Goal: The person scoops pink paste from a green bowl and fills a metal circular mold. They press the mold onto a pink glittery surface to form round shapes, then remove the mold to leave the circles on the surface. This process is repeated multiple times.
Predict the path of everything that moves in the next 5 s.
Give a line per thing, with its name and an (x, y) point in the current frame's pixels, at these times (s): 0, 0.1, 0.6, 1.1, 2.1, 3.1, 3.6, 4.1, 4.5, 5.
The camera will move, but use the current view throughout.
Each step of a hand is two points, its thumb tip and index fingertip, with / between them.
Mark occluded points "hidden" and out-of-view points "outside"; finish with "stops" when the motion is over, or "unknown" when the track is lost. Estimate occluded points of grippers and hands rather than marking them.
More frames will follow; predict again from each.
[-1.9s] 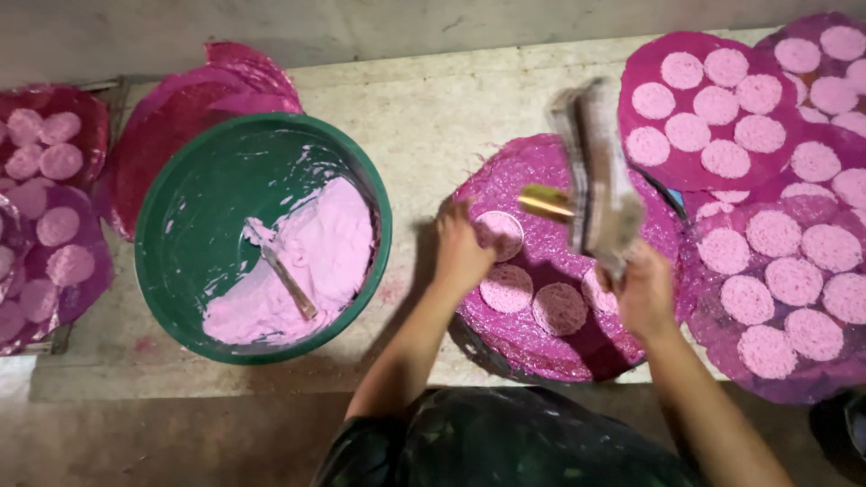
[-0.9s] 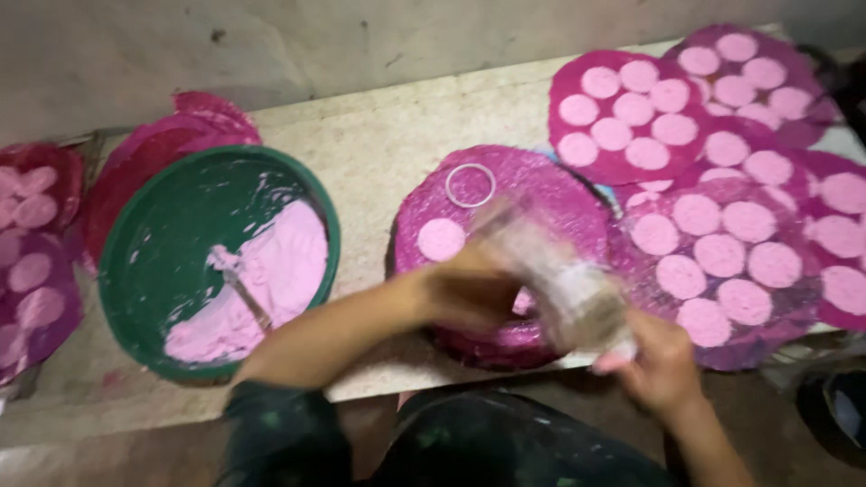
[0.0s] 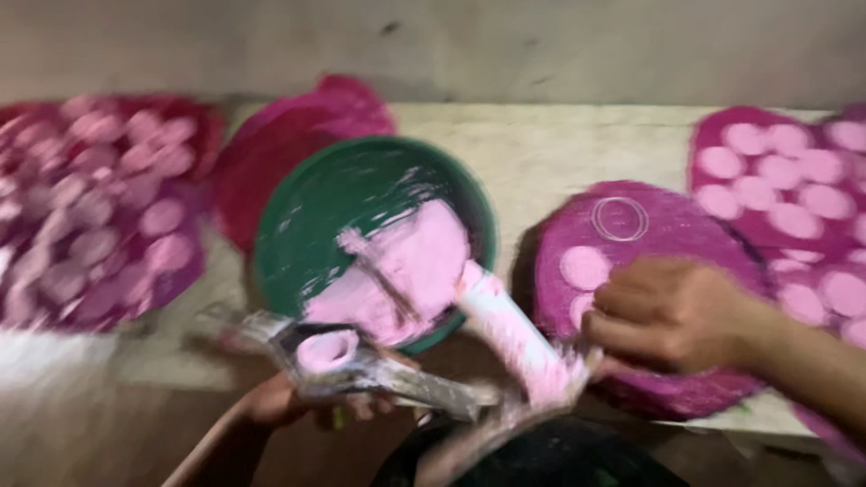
metal dough press: (426, 372) (375, 347) (246, 244) (281, 255) (214, 223) (312, 257) (321, 251) (301, 258) (287, 252) (247, 226)
wooden-handled spatula knife: (383, 281) (383, 281) (412, 241) (511, 208) (420, 236) (498, 196) (506, 232) (513, 209) (424, 260) (369, 216)
left hand: (441, 432)/(448, 422) (378, 413)/(399, 405) (278, 265)/(270, 248) (313, 258)/(294, 230) (242, 237)/(195, 196) (318, 271)/(323, 251) (324, 278)/(312, 229) (301, 268)/(305, 234) (305, 276)/(284, 223) (278, 246)/(229, 205)
right hand: (580, 360)/(592, 333) (506, 256)/(498, 258) (379, 272)/(385, 258) (435, 224)/(444, 227) (401, 249)/(402, 241) (372, 259)/(350, 251) (371, 268)/(363, 247) (381, 271)/(365, 255) (361, 282)/(354, 264) (350, 248)/(343, 227)

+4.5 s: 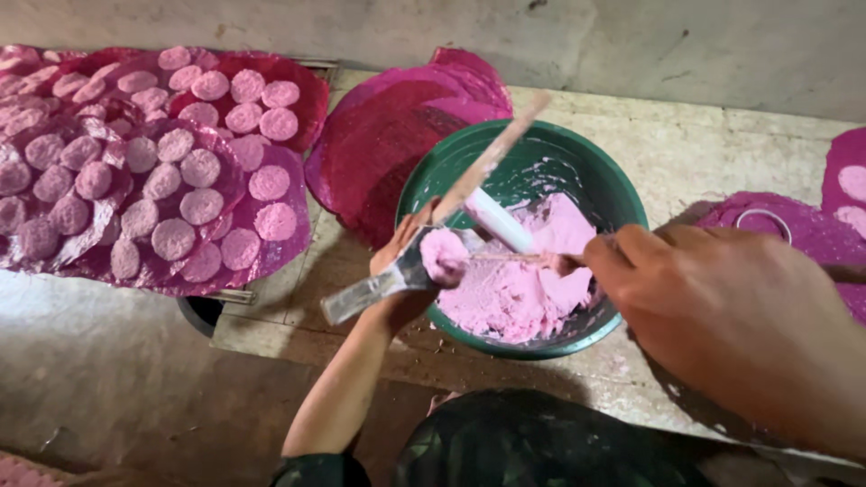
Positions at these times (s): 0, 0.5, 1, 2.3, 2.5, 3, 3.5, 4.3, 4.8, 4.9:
metal dough press: (444, 237) (420, 207) (436, 199) (827, 480) outside outside outside outside outside outside
wooden-handled spatula knife: (582, 262) (517, 210) (516, 225) (556, 252) stops
round tray with magenta plastic sheets: (792, 257) (792, 257) (792, 257) (792, 257) (792, 257) (792, 257) outside outside (847, 291) (842, 287)
left hand: (460, 264)/(444, 207) (449, 230)/(404, 183) (465, 233)/(445, 184) (778, 471)/(764, 452) outside (722, 293)/(682, 258) (656, 300)/(657, 286) (677, 328)/(666, 314) (673, 341)/(665, 325) (675, 342)/(666, 326)
right hand: (616, 282)/(594, 262) (581, 245)/(568, 221) (544, 264)/(538, 242) outside outside outside outside outside outside outside

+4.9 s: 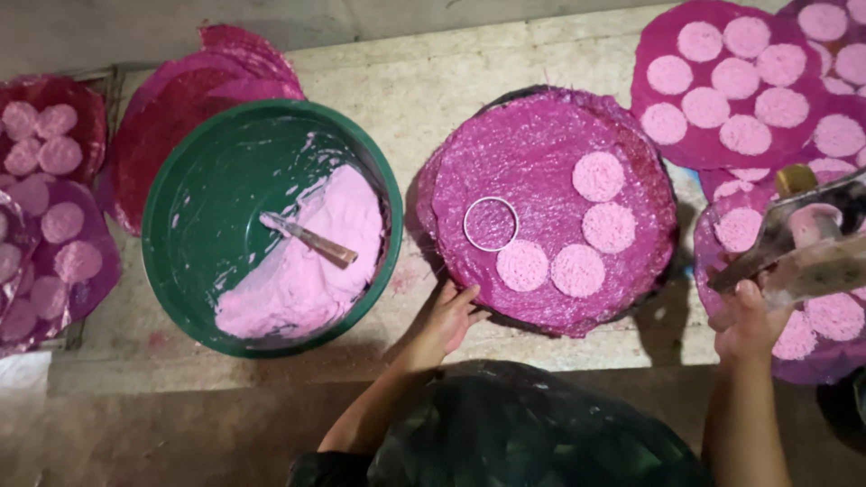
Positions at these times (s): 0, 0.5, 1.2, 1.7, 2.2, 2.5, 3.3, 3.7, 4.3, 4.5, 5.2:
metal dough press: (809, 241) (788, 243) (769, 243) (736, 249) (677, 233) (547, 241) (489, 219) (501, 230) (483, 220) (501, 226) (503, 221)
round tray with magenta plastic sheets: (549, 212) (547, 211) (530, 201) (518, 212) stops
green bowl of pink paste: (272, 229) (272, 229) (272, 229) (274, 242) (241, 249) (255, 239) stops
left hand: (475, 287)/(473, 270) (476, 297)/(473, 286) (483, 302)/(482, 286) (400, 295)/(378, 276) (355, 335)/(330, 305) (393, 191)/(447, 161) (378, 170)/(386, 154) (392, 180)/(407, 171) (383, 158)/(402, 154) (404, 166)/(422, 158) (402, 150)/(438, 145)
right hand: (742, 288)/(771, 258) (727, 297)/(751, 263) (713, 299)/(733, 262) (697, 317)/(698, 264) (651, 322)/(632, 253) (620, 300)/(550, 267) (552, 219)/(560, 262) (542, 232)/(561, 277) (535, 238)/(546, 272) (556, 229)/(565, 279) (554, 247)/(557, 272)

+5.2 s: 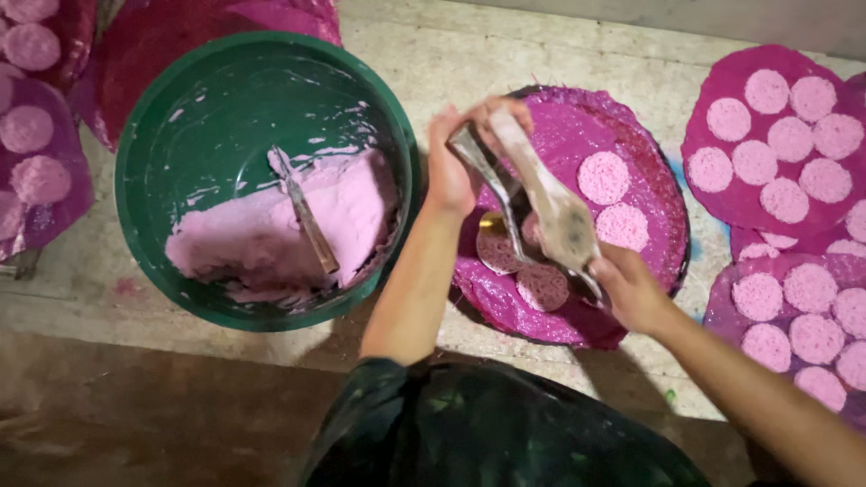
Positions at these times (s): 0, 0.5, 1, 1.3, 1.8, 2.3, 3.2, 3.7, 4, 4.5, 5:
metal dough press: (544, 216) (727, 266) (791, 282) (775, 279) (598, 202) (593, 198) (591, 184) (624, 180) (767, 224) (847, 271) (572, 314)
metal ring mold: (502, 248) (511, 244) (560, 206) (562, 210) (559, 222) (559, 222) (559, 222) (559, 222) (572, 218) (571, 210) (509, 173)
left hand: (456, 116)/(497, 120) (511, 275)/(498, 200) (554, 242)/(561, 161) (572, 230)/(562, 151) (493, 107)/(521, 131) (507, 120)/(517, 143) (502, 94)/(522, 120) (549, 174)/(557, 165) (573, 252)/(564, 174) (573, 244)/(560, 168) (549, 358)/(585, 299)
right hand: (589, 254)/(578, 279) (720, 354)/(674, 275) (779, 369)/(701, 306) (773, 368)/(698, 322) (646, 213)/(650, 262) (642, 208)/(651, 241) (636, 194)/(641, 235) (686, 232)/(640, 225) (781, 312)/(700, 291) (837, 349)/(754, 323) (606, 395)/(618, 347)

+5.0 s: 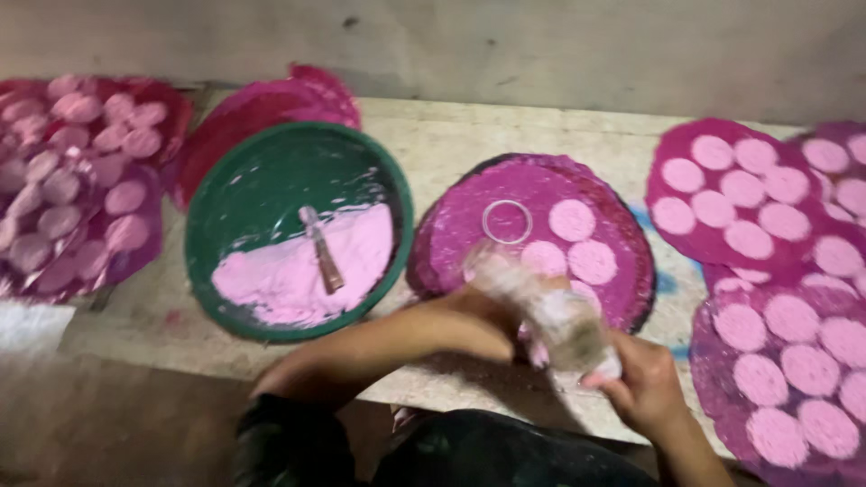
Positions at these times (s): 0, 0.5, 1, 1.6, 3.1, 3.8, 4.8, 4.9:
metal dough press: (552, 314) (294, 464) (194, 316) (173, 215) (182, 222) (151, 202) (185, 191) (170, 194)
wooden-handled spatula knife: (322, 252) (322, 252) (322, 252) (338, 205) (322, 294) (290, 201) (273, 256) (300, 240)
left hand: (534, 355)/(563, 301) (276, 454)/(320, 425) (156, 350)/(199, 338) (210, 238)/(204, 226) (220, 242)/(187, 222) (176, 198)/(133, 164) (211, 205)/(183, 180) (208, 212)/(181, 180)
right hand: (583, 382)/(596, 346) outside/(329, 429) (302, 258)/(289, 234) (360, 230)/(357, 223) (332, 303)/(288, 279) (305, 219)/(294, 191) (281, 279)/(270, 251) (313, 262)/(308, 236)

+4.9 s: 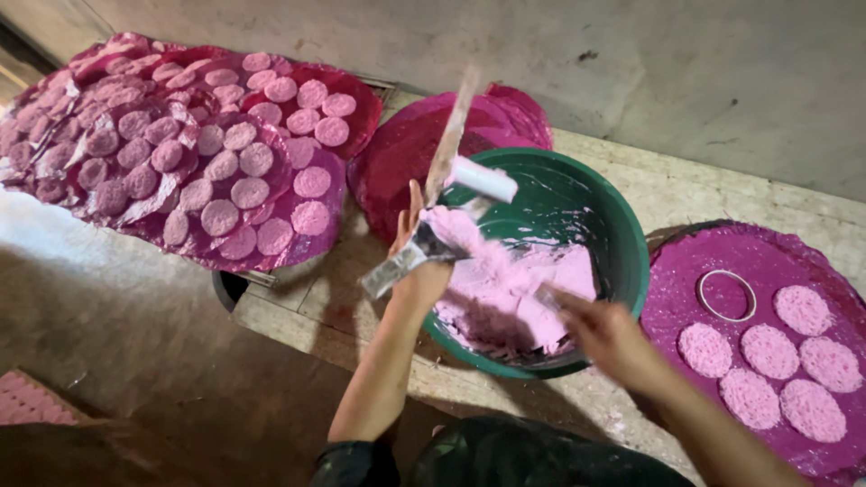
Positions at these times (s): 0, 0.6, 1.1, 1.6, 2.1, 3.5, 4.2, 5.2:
metal dough press: (436, 216) (495, 250) (466, 265) (463, 255) (461, 248) (447, 200) (613, 346) outside
wooden-handled spatula knife: (528, 284) (577, 266) (626, 297) (624, 297) (627, 292) (501, 274) (483, 284) (483, 284)
left hand: (466, 241)/(451, 205) (484, 270)/(470, 217) (476, 289)/(487, 265) (467, 262)/(469, 226) (476, 277)/(464, 221) (470, 217)/(440, 177) (535, 391)/(559, 346) (700, 280)/(688, 242)
right hand: (565, 315)/(553, 286) (573, 281)/(554, 268) (626, 308)/(613, 293) (641, 323)/(627, 299) (617, 305)/(592, 280) (527, 309)/(520, 280) (720, 349)/(753, 260) outside

